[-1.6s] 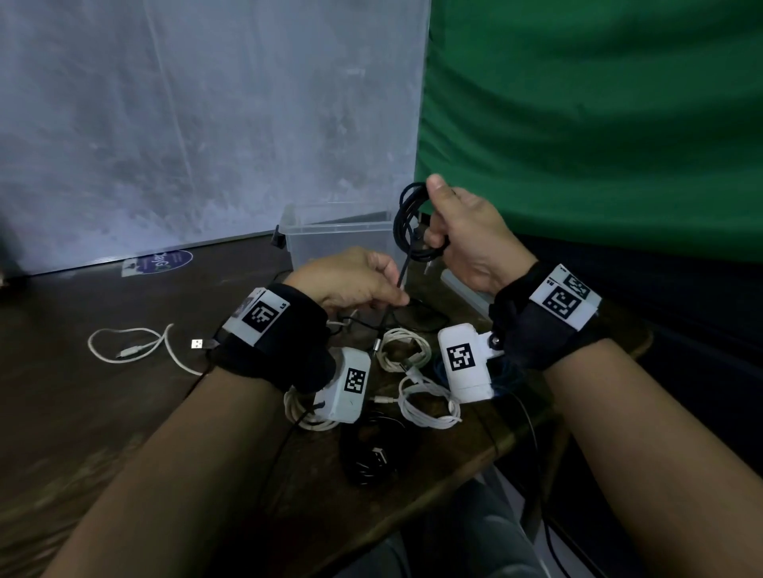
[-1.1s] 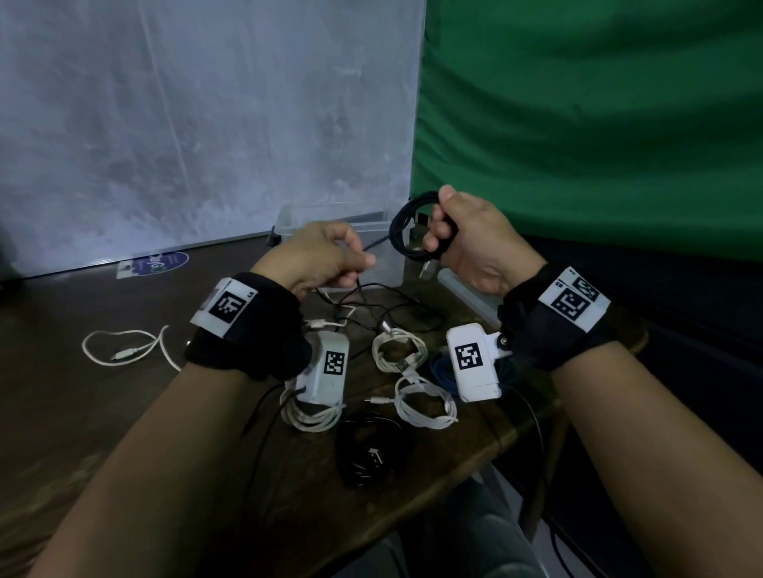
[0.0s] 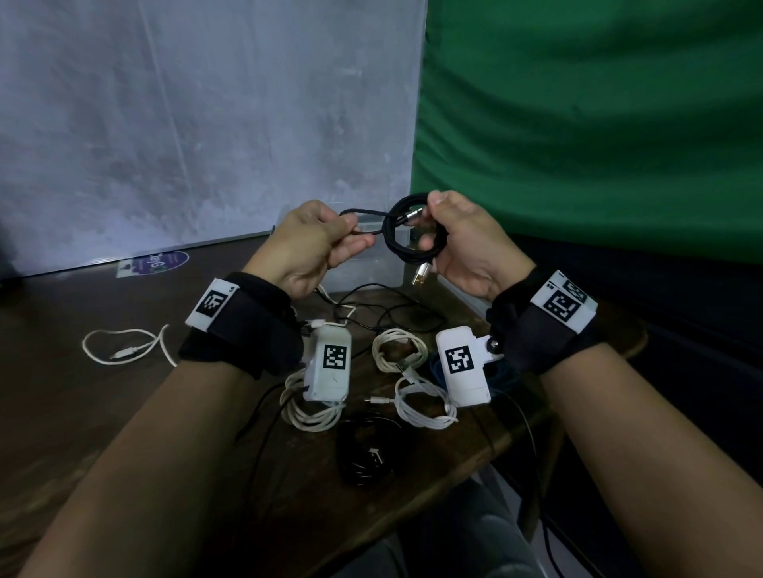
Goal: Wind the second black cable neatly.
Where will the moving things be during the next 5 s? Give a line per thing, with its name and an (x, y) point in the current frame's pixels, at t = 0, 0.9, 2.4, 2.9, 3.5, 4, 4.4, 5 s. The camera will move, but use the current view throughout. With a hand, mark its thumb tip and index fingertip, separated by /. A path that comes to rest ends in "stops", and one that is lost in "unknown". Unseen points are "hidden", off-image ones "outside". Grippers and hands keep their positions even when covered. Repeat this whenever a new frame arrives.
black USB cable with silver plugs: (412, 228) (404, 260) (370, 251) (386, 267) (391, 279) (390, 277) (368, 257) (378, 267)
left hand: (351, 213)/(342, 220) (380, 212)/(396, 243) (353, 205)/(354, 233) (374, 236)/(378, 246) (375, 251)/(384, 255) (380, 251)/(379, 254) (348, 224)/(347, 231) (369, 245)/(374, 244)
right hand: (429, 194)/(423, 209) (398, 223)/(397, 241) (410, 225)/(407, 226) (420, 230)/(423, 235) (407, 252)/(410, 257) (419, 238)/(417, 235) (418, 231)/(412, 229) (410, 247)/(409, 245)

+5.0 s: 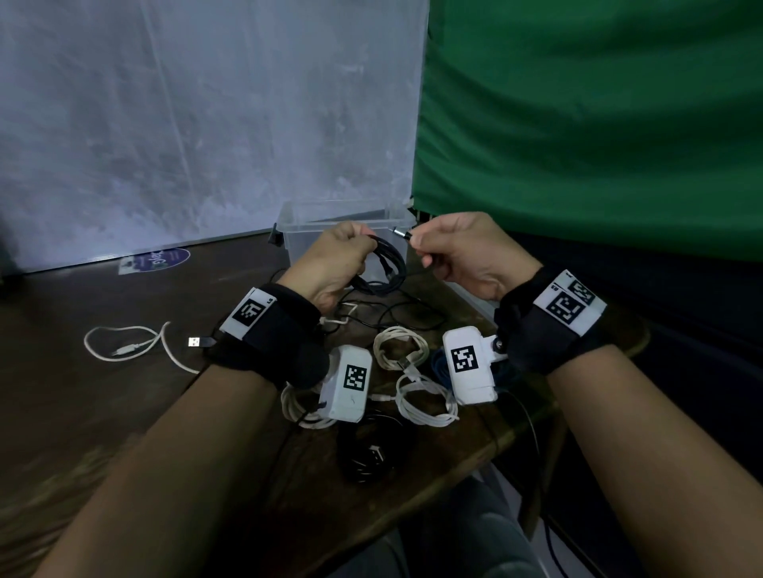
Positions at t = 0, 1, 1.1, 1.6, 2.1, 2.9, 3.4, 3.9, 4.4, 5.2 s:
black USB cable with silver plugs: (379, 265) (392, 265) (390, 264) (395, 260) (403, 248) (401, 265) (404, 278) (414, 250) (414, 254) (423, 251)
left hand: (370, 243)/(375, 242) (376, 231)/(380, 237) (374, 231)/(378, 234) (380, 225)/(383, 233) (382, 212)/(391, 223) (373, 222)/(376, 221) (367, 214)/(369, 210) (381, 210)/(407, 265) (349, 222)/(372, 220) (399, 242)/(390, 251)
right hand: (411, 244)/(411, 242) (409, 240)/(415, 247) (408, 239)/(413, 247) (397, 238)/(406, 232) (410, 232)/(414, 245) (404, 252)/(409, 251) (379, 238)/(387, 271) (419, 208)/(418, 225) (422, 218)/(426, 226) (421, 216)/(417, 227)

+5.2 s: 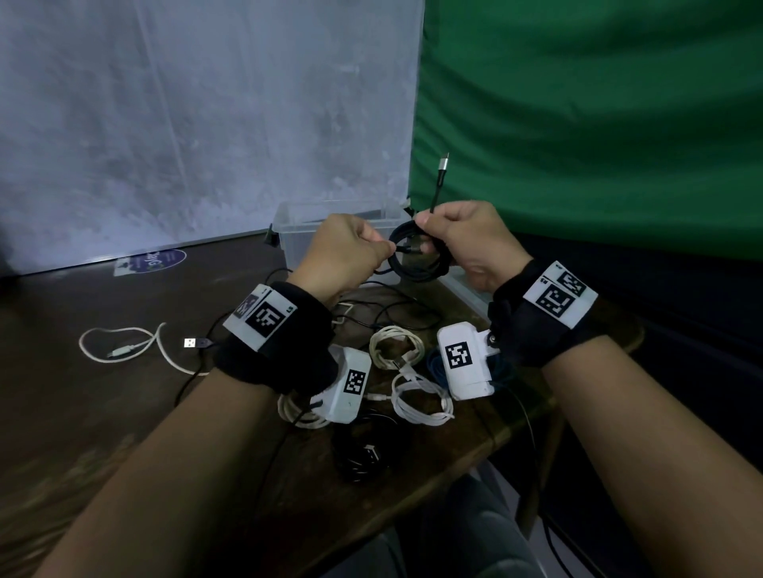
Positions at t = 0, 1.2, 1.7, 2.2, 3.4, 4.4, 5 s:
black USB cable with silver plugs: (418, 250) (396, 269) (417, 254) (400, 275) (395, 264) (385, 258) (384, 259)
left hand: (394, 242)/(385, 251) (383, 236)/(390, 235) (390, 226)/(390, 223) (382, 261)/(387, 258) (379, 237)/(381, 236) (367, 226)/(368, 236) (366, 243)/(372, 246)
right hand: (416, 216)/(412, 227) (392, 238)/(391, 246) (410, 233)/(417, 243) (403, 244)/(403, 247) (402, 246)/(407, 240) (416, 206)/(415, 211) (413, 217)/(415, 204)

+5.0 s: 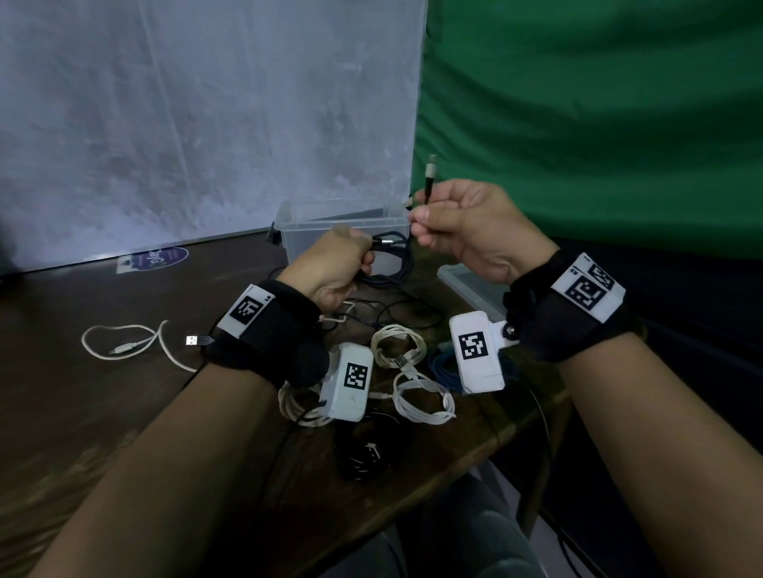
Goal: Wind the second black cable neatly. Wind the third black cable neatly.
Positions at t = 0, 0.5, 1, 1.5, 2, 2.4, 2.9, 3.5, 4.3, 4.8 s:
black USB cable with silver plugs: (386, 257) (395, 272) (406, 270) (405, 265) (400, 264) (407, 263) (402, 255) (412, 264) (424, 296) (460, 307)
left hand: (368, 241)/(374, 245) (382, 237)/(387, 246) (385, 253)/(392, 241) (384, 251)/(389, 234) (384, 250)/(388, 232) (396, 249)/(399, 233) (383, 238)/(396, 222) (398, 247)/(405, 236) (415, 270)/(413, 276) (388, 309)/(382, 312)
right hand: (416, 215)/(417, 203) (408, 245)/(415, 248) (420, 243)/(431, 250) (416, 247)/(418, 247) (407, 243)/(407, 241) (410, 236)/(408, 237) (411, 236)/(421, 236) (410, 242)/(418, 246) (426, 282)/(433, 284) (459, 298)/(466, 296)

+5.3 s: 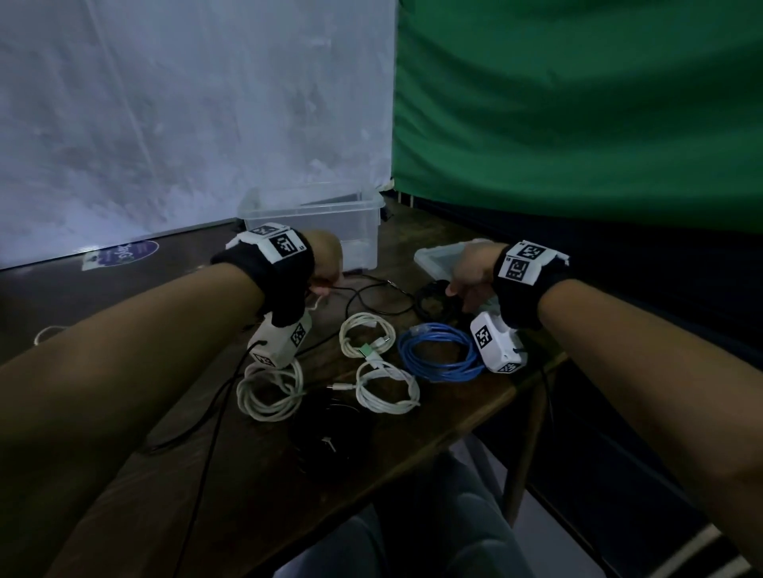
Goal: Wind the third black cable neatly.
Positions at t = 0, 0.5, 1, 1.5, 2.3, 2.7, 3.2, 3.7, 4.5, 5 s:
black USB cable with silver plugs: (439, 301) (412, 302) stops
thin black USB cable: (364, 290) (326, 250) (310, 158) (320, 165) (330, 214) (328, 218) (341, 219) (329, 227) (325, 214) (331, 219)
left hand: (335, 280)/(338, 280) (351, 228)/(354, 228) (301, 209)/(303, 217) (314, 146)/(325, 158) (350, 236)/(345, 235) (344, 261)/(333, 246) (321, 249)/(324, 252) (300, 212)/(310, 222) (307, 184)/(322, 197) (327, 202)/(338, 214)
right hand: (450, 293)/(452, 289) (365, 229)/(366, 238) (440, 133)/(432, 132) (399, 210)/(393, 215) (351, 226)/(353, 228) (362, 223)/(363, 220) (393, 212)/(391, 216) (374, 251)/(381, 255) (364, 252)/(369, 250) (357, 241)/(371, 247)

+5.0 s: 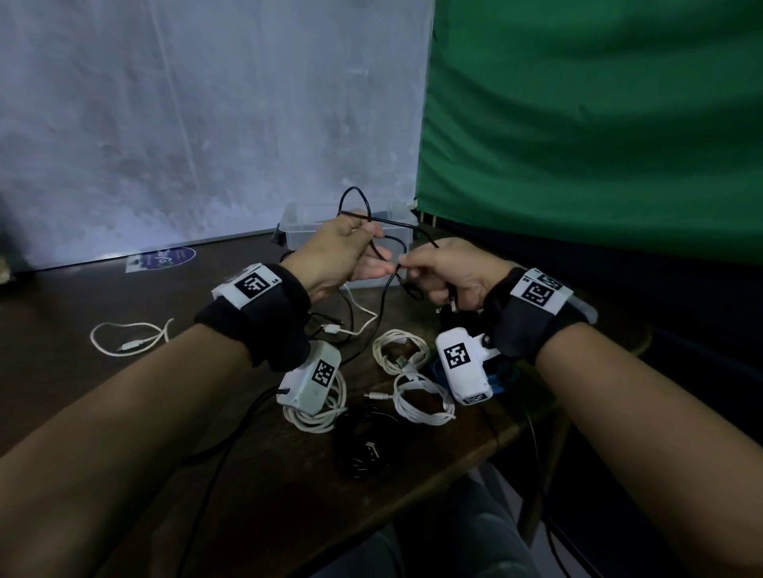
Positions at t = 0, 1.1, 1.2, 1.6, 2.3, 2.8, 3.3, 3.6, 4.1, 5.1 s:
thin black USB cable: (381, 236) (394, 242) (396, 232) (382, 244) (406, 245) (394, 201) (434, 231) (435, 259) (406, 237) (390, 245)
left hand: (372, 220)/(383, 232) (371, 233)/(383, 238) (374, 230)/(382, 234) (370, 242)/(369, 219) (396, 268)/(404, 276) (381, 191)/(392, 206) (405, 263)/(419, 260) (401, 290)/(400, 302) (381, 201)/(388, 215) (359, 200)/(361, 214)
right hand: (397, 257)/(411, 264) (419, 250)/(418, 238) (433, 243)/(429, 233) (443, 250)/(444, 234) (496, 165)/(458, 159) (437, 196)/(424, 226) (455, 169)/(443, 188) (448, 189)/(430, 201) (413, 199)/(423, 230) (398, 213)/(402, 246)

